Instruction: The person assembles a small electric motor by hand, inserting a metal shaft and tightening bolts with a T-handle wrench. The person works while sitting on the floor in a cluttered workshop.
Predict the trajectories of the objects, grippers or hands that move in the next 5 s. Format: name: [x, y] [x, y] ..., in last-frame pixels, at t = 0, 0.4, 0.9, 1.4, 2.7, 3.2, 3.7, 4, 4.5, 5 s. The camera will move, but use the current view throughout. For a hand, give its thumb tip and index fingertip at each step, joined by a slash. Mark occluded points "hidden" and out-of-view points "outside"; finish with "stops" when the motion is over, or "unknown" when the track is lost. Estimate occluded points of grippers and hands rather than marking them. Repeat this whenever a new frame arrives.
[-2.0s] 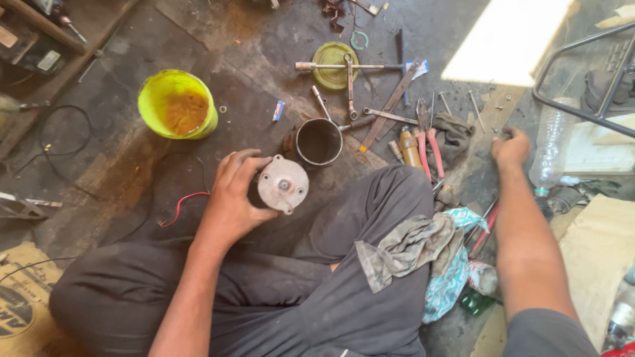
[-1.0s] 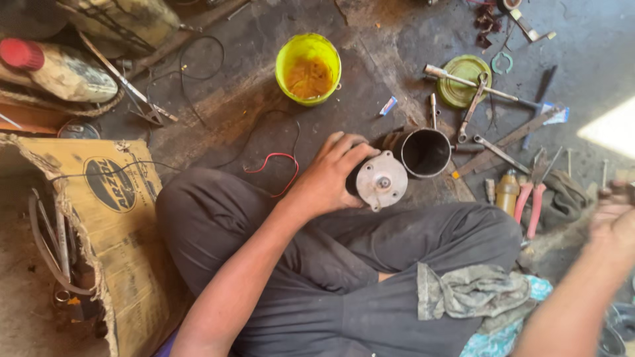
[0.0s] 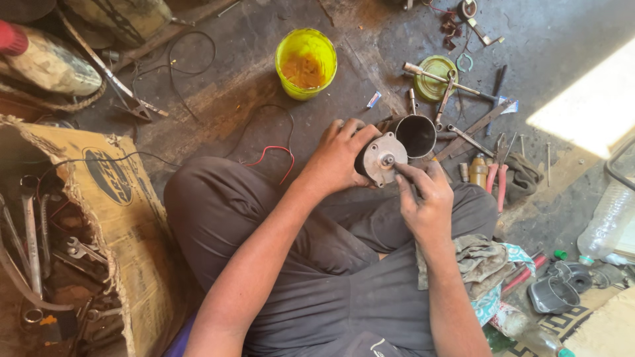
small steel screw: hidden hidden hidden hidden [443, 161] [428, 136] [414, 149] [393, 142] hidden hidden
right hand: [399, 177]/[403, 163] [400, 177]/[404, 169] [396, 177]/[405, 167] [393, 174]/[404, 170] [442, 163]/[441, 145] [437, 142]/[428, 125] [425, 140]/[420, 134] [398, 147]/[398, 136] [377, 155]/[382, 144] [375, 150]/[385, 143]

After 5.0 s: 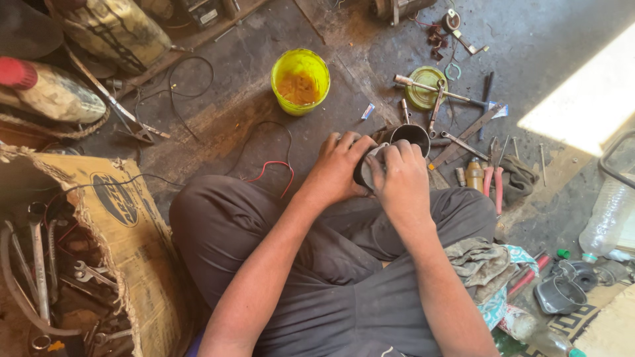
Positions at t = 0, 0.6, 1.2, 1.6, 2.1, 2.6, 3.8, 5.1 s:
starter motor with silver end cap: [370, 167] [367, 169] [371, 168] [369, 169] [378, 169] [388, 171] stops
small steel screw: hidden hidden hidden hidden [376, 160] [386, 163] [394, 168] [390, 166]
left hand: [369, 194]/[373, 145] [365, 191]/[370, 144] [370, 193]/[375, 141] [370, 191]/[374, 140] [361, 159]/[365, 142] [369, 160]/[373, 151] [377, 165]/[382, 155] [371, 158]/[375, 150]
right hand: [372, 161]/[381, 153] [369, 164]/[375, 147] [372, 160]/[383, 152] [372, 161]/[380, 151] [357, 184]/[392, 133] [370, 182]/[397, 142] [377, 186]/[413, 165] [373, 185]/[413, 161]

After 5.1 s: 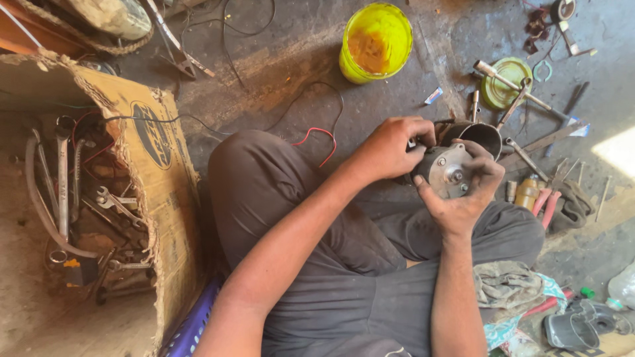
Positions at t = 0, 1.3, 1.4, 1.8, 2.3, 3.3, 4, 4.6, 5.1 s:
small steel screw: [463, 187] [464, 195] [464, 195] hidden hidden hidden hidden hidden [451, 182]
small steel screw: [442, 162] [445, 171] [444, 171] [443, 167] [438, 164] [437, 174] [438, 169] [440, 169] [426, 155]
left hand: [422, 148]/[429, 140] [428, 154]/[437, 149] [424, 158]/[433, 154] [428, 156]/[434, 148] [422, 147]/[428, 141] [425, 157]/[430, 153] [423, 154]/[429, 148] [429, 154]/[436, 149] [403, 181]/[441, 134]
right hand: [416, 177]/[471, 163] [421, 184]/[466, 157] [421, 184]/[465, 158] [419, 179]/[465, 153] [416, 178]/[461, 148] [416, 184]/[460, 159] [416, 180]/[462, 154] [418, 178]/[461, 158] [420, 184]/[483, 154]

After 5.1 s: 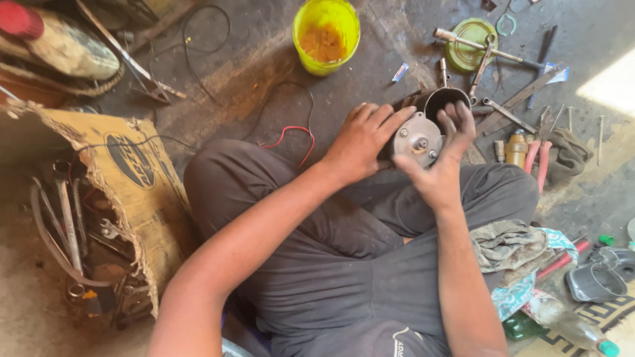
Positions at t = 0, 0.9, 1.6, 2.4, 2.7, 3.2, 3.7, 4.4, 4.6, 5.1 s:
starter motor with silver end cap: [413, 142] [413, 151] [500, 95] [481, 97] [474, 97] [488, 99] [474, 100] [459, 104] [451, 105] [463, 103]
small steel screw: [433, 154] [437, 159] [536, 106] hidden hidden [527, 115] [514, 115] [498, 116] [493, 116] [502, 118]
small steel screw: [403, 132] [403, 140] [496, 83] [499, 77] [498, 78] [497, 79] [489, 78] [480, 80] [478, 81] [472, 82]
left hand: [388, 162]/[411, 108] [399, 179]/[416, 116] [456, 124]/[487, 17] [467, 88]/[482, 51] [467, 83]/[465, 60] [464, 85]/[462, 58] [451, 83]/[461, 58] [440, 78]/[445, 43] [432, 76]/[438, 56] [447, 88]/[443, 44]
right hand: [404, 162]/[459, 120] [385, 163]/[400, 146] [454, 138]/[496, 97] [515, 55]/[510, 38] [484, 58]/[485, 35] [526, 36]/[507, 38] [518, 65]/[503, 52] [456, 66]/[456, 59] [450, 61]/[456, 60] [454, 58]/[443, 55]

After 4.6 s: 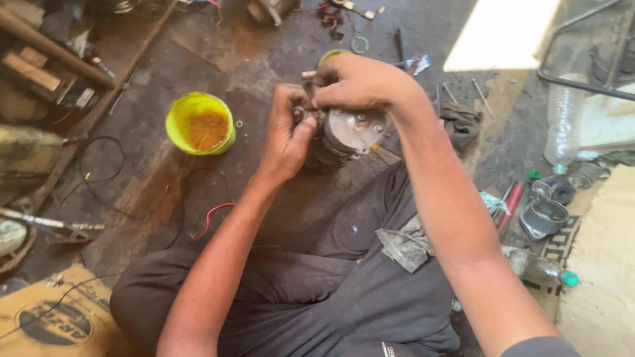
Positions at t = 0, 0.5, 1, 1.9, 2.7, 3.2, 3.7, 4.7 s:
starter motor with silver end cap: [340, 134] [350, 127] [356, 124] [354, 127] [355, 127] [355, 127] [353, 129] [351, 119]
small steel screw: [377, 128] [385, 126] [391, 124] [389, 123] [389, 124] [391, 126] [390, 125] [384, 123]
left hand: [310, 119]/[305, 103] [328, 123]/[304, 92] [328, 109]/[314, 96] [316, 105]/[311, 91] [312, 100]/[302, 100] [308, 94]/[312, 102] [312, 108]/[313, 86] [331, 146]/[312, 98]
right hand: [321, 100]/[328, 95] [324, 95]/[318, 93] [330, 90]/[327, 98] [329, 84]/[333, 92] [333, 91]/[325, 90] [329, 91]/[328, 93] [334, 97]/[328, 91] [434, 69]/[427, 68]

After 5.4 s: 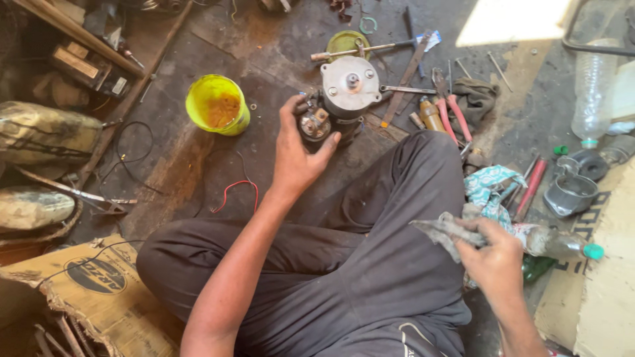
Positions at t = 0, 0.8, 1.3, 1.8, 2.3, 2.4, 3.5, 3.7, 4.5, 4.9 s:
starter motor with silver end cap: [343, 94] [330, 95] [332, 112] [353, 101] [363, 89] [365, 87] [370, 86] stops
dirty grey rag: [451, 233] [411, 281] stops
pair of long steel bolts: [499, 71] [499, 71] [517, 61] [538, 49] [435, 83] [445, 67] [456, 76] [398, 116] [399, 110] [394, 108]
small steel screw: [369, 73] [350, 77] [367, 86] [382, 93] [387, 86] [389, 85] [396, 85] stops
small steel screw: [332, 91] [312, 94] [328, 92] [342, 90] [349, 81] [350, 82] [356, 78] [356, 79] hidden hidden
left hand: [338, 134]/[300, 94] [338, 123]/[307, 74] [319, 140]/[309, 92] [331, 124]/[321, 73] [382, 121]/[343, 57] [379, 120]/[345, 57] [376, 120]/[352, 51] [360, 138]/[342, 61] [375, 121]/[349, 73] [382, 122]/[349, 74]
right hand: [454, 237]/[460, 223] [503, 92]/[505, 88] [451, 68]/[468, 64] [563, 34]/[553, 33] [464, 44]/[449, 41] [483, 31]/[463, 33] [449, 62]/[457, 52] [392, 115]/[393, 99] [394, 107]/[395, 93] [394, 110]/[390, 95]

